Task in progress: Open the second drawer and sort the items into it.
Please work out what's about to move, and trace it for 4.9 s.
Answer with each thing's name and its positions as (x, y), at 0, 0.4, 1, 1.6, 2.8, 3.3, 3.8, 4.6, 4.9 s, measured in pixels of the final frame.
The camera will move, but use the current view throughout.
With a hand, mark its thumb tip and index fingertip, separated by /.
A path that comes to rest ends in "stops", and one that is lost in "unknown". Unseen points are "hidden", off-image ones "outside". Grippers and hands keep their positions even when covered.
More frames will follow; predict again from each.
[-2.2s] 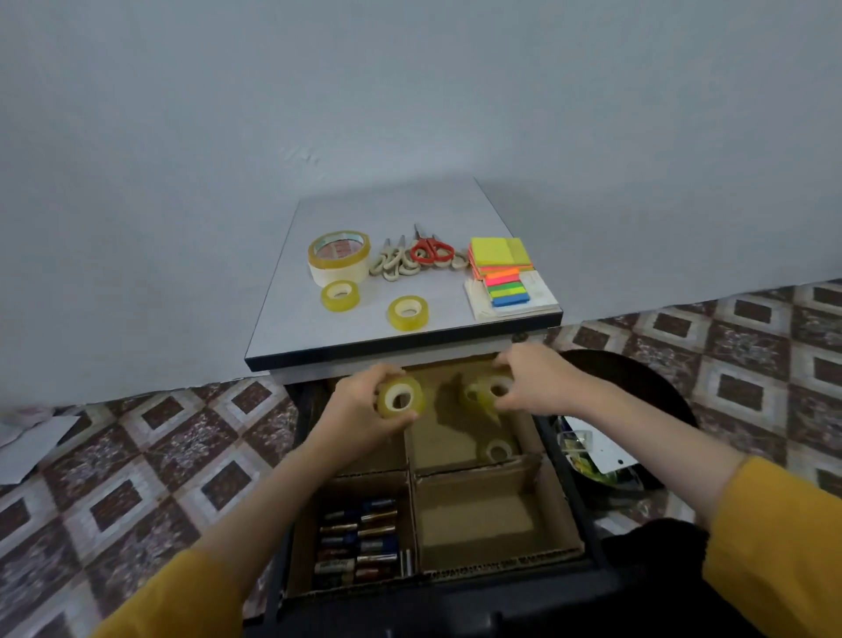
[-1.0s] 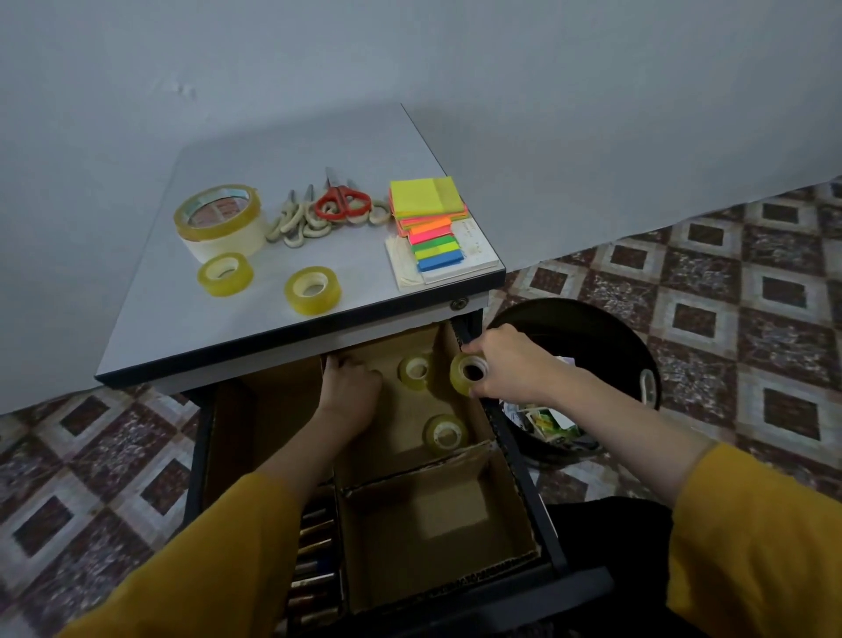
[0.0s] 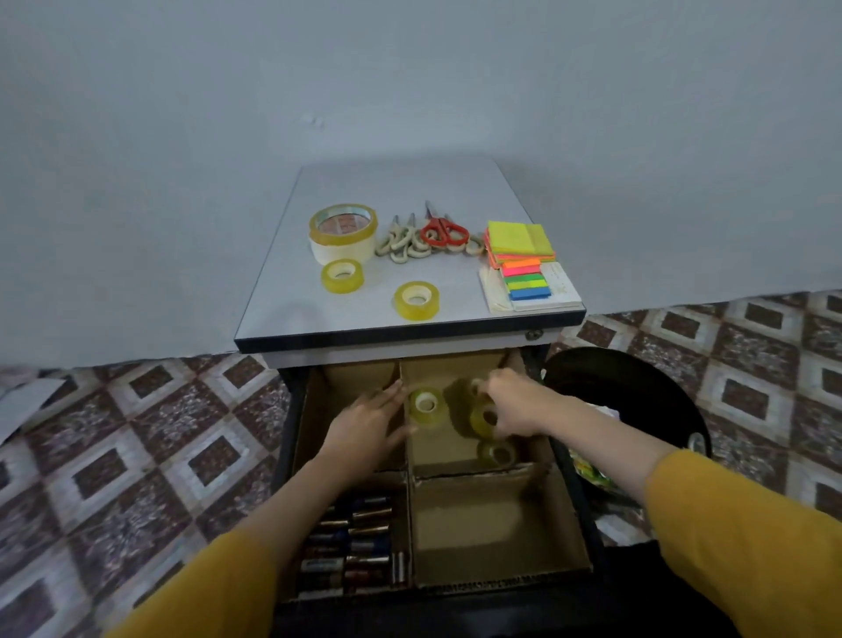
small yellowish tape roll: (485, 417) (496, 441) (500, 444) stops
small yellowish tape roll: (342, 275) (342, 275) (342, 275) (342, 275) (389, 385) (426, 404) (432, 397) (433, 402) (425, 399)
small yellowish tape roll: (417, 300) (417, 300) (417, 300) (416, 298) (525, 393) (523, 401) stops
left hand: (419, 422)/(411, 375) (418, 423)/(409, 374) (418, 424)/(411, 377) (330, 282)/(318, 262) (415, 405)/(390, 362) (444, 428)/(439, 384) (424, 391)/(431, 380) (424, 387)/(430, 382) (429, 410)/(418, 357)
right hand: (490, 429)/(481, 398) (500, 448)/(490, 423) (504, 440)/(495, 423) (398, 301)/(407, 258) (508, 416)/(520, 374) (511, 418)/(518, 377) (512, 423)/(514, 379) (513, 422)/(514, 376) (508, 417)/(517, 379)

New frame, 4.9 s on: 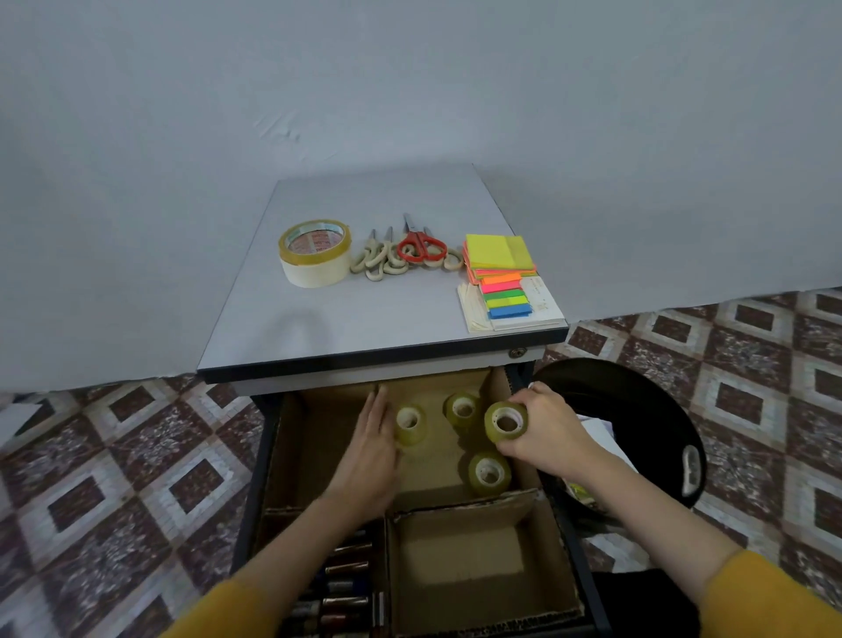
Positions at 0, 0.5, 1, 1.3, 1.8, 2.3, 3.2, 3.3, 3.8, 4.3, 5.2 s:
small yellowish tape roll: (507, 421) (466, 406) stops
large thin yellow tape ring: (314, 241) (314, 241) (314, 241) (314, 241) (314, 241) (314, 241) (318, 241) (321, 238) (387, 203) (424, 244) (445, 447)
wide cream masking tape roll: (317, 264) (317, 264) (317, 264) (317, 264) (317, 264) (317, 264) (317, 264) (317, 264) (318, 256) (300, 289) (373, 391)
left hand: (410, 436)/(397, 380) (422, 464)/(384, 395) (421, 467)/(381, 396) (421, 467)/(382, 396) (421, 467)/(383, 398) (354, 401)/(362, 395) (305, 285)/(273, 254) (308, 282)/(269, 252) (331, 279)/(316, 264) (306, 306)/(293, 306) (356, 432)/(355, 414)
right hand: (493, 441)/(503, 399) (455, 423)/(451, 373) (468, 413)/(458, 376) (468, 416)/(458, 385) (463, 420)/(459, 389) (397, 379)/(394, 381) (324, 254)/(327, 240) (326, 252)/(327, 239) (400, 237)/(397, 231) (437, 266)/(432, 256) (473, 468)/(463, 456)

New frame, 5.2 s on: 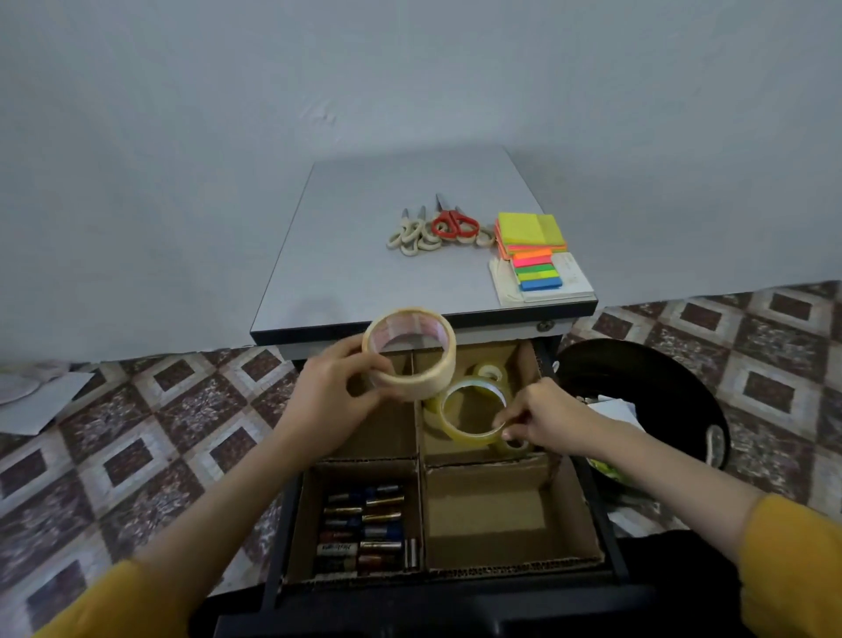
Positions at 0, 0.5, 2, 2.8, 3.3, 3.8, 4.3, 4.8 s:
large thin yellow tape ring: (472, 410) (456, 438) hidden hidden hidden hidden hidden hidden
wide cream masking tape roll: (409, 353) (394, 396) (468, 419) (465, 436) (460, 441) (459, 441) (460, 433) (460, 433)
left hand: (393, 389)/(392, 372) (384, 425)/(383, 409) (454, 429)/(461, 419) (472, 409)/(466, 403) (470, 404)/(475, 407) (476, 400)/(477, 407) (465, 398)/(473, 385) (383, 273)/(384, 276)
right hand: (499, 430)/(490, 420) (484, 443)/(474, 440) (547, 385)/(548, 367) (545, 383)/(545, 364) (541, 382)/(544, 361) (542, 381)/(543, 361) (548, 385)/(542, 369) (474, 257)/(478, 267)

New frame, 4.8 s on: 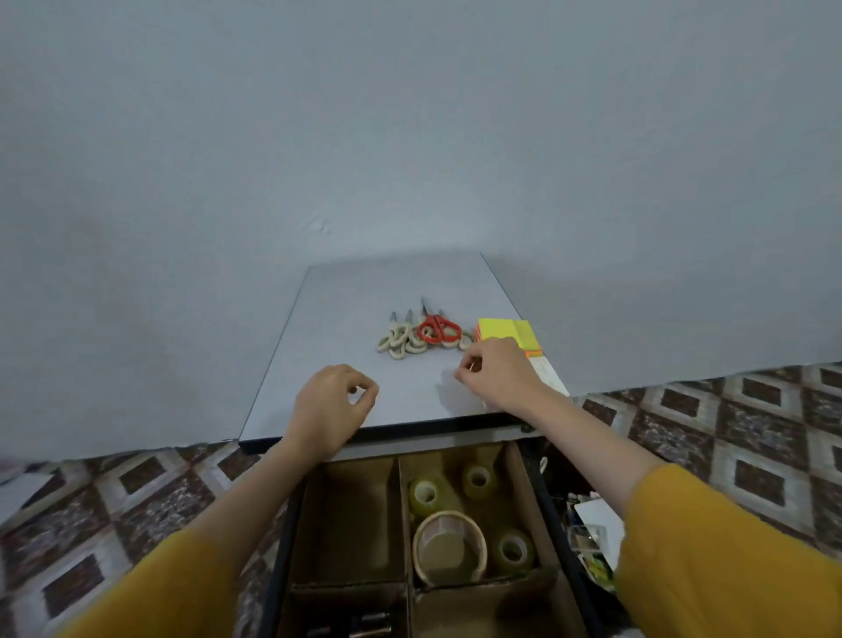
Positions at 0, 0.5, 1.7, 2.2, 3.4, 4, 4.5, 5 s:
red-handled scissors: (437, 328) (424, 323) (417, 348) (438, 441) (464, 524) (400, 521) (371, 527) (354, 519)
cream-handled scissors: (389, 337) (390, 329) (369, 360) (312, 425) (365, 539) (348, 559) stops
left hand: (373, 382)/(373, 383) (393, 330)/(396, 317) (377, 368)/(346, 341) (326, 462)/(308, 410) (362, 556)/(347, 540) (313, 530)/(300, 491) (314, 528)/(302, 490) (307, 538)/(301, 489)
right hand: (457, 367)/(462, 375) (419, 329)/(422, 316) (414, 366)/(425, 354) (428, 494)/(432, 445) (467, 579)/(455, 507) (388, 555)/(398, 515) (346, 550)/(369, 516) (335, 543)/(357, 510)

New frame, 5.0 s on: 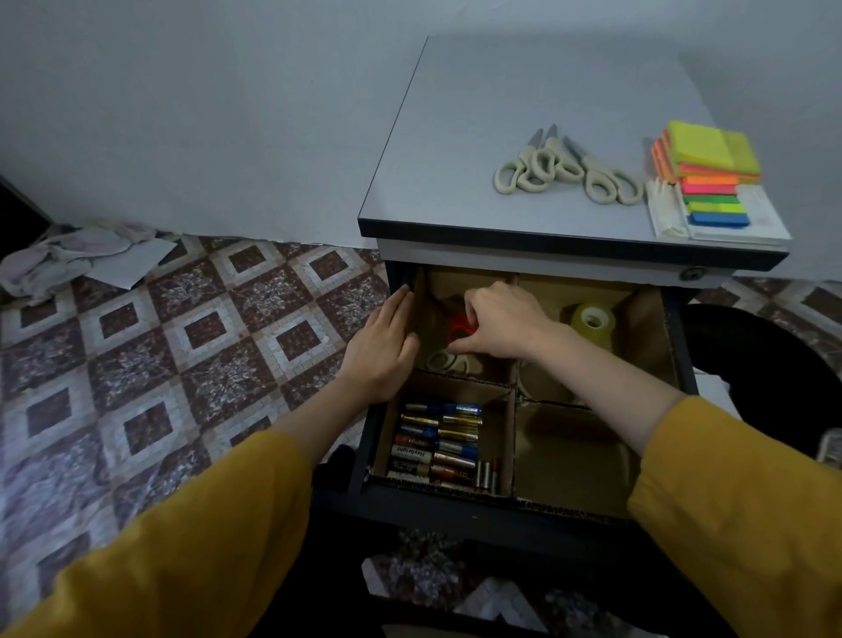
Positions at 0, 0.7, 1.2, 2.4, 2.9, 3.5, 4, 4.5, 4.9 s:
red-handled scissors: (460, 326) (463, 351) stops
cream-handled scissors: (555, 157) (555, 157) (555, 157) (562, 147) (539, 154) (502, 179) (452, 344) stops
cream-handled scissors: (604, 178) (604, 178) (604, 178) (602, 167) (597, 171) (596, 220) (561, 353) (565, 342) (566, 342)
left hand: (418, 330)/(411, 287) (426, 322)/(414, 285) (433, 292)/(430, 297) (591, 165)/(577, 165) (547, 181)/(531, 168) (516, 228)/(488, 197) (462, 382)/(440, 357) (468, 352)/(451, 317) (455, 340)/(447, 323)
right hand: (444, 341)/(468, 318) (501, 310)/(488, 313) (583, 236)/(584, 246) (600, 168)/(612, 182) (576, 184)/(612, 181) (583, 251)/(611, 231) (555, 375)/(564, 353) (552, 359)/(571, 340) (554, 358)/(574, 342)

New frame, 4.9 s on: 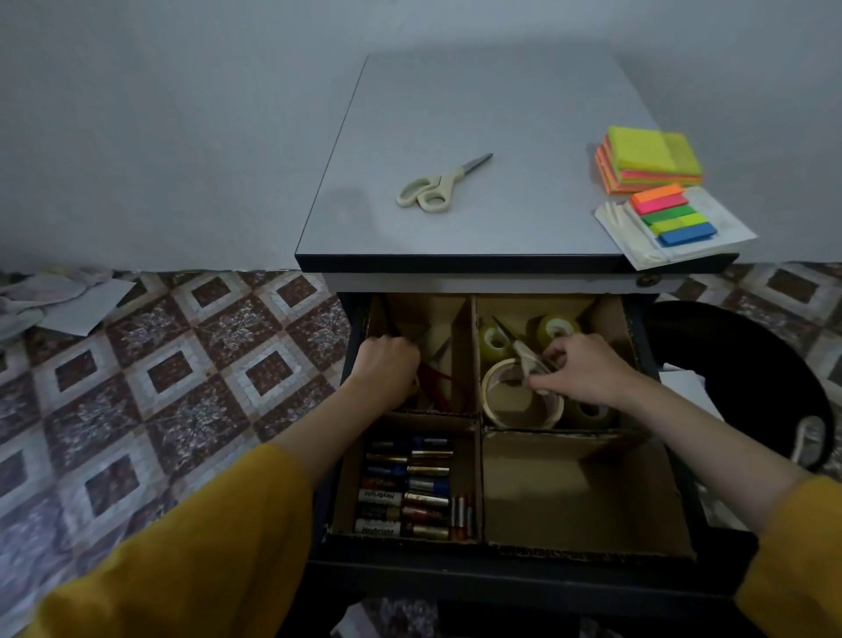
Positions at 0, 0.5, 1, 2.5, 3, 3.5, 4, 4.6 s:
cream-handled scissors: (530, 360) (525, 352) (444, 347) (432, 364) (432, 364) (432, 364) (432, 364) hidden
cream-handled scissors: (439, 187) (439, 187) (439, 187) (439, 187) (435, 188) (456, 225) (449, 379) (416, 365)
left hand: (417, 369)/(408, 351) (412, 356)/(399, 352) (387, 340)/(366, 301) (365, 238)/(357, 202) (384, 271)/(359, 205) (387, 275)/(358, 205) (375, 366)/(362, 319) (402, 355)/(366, 310)
right hand: (518, 380)/(539, 359) (513, 376)/(532, 354) (430, 367)/(458, 366) (445, 217)/(447, 233) (397, 219)/(415, 209) (441, 272)/(471, 240) (438, 423)/(456, 401) (414, 392)/(429, 376)

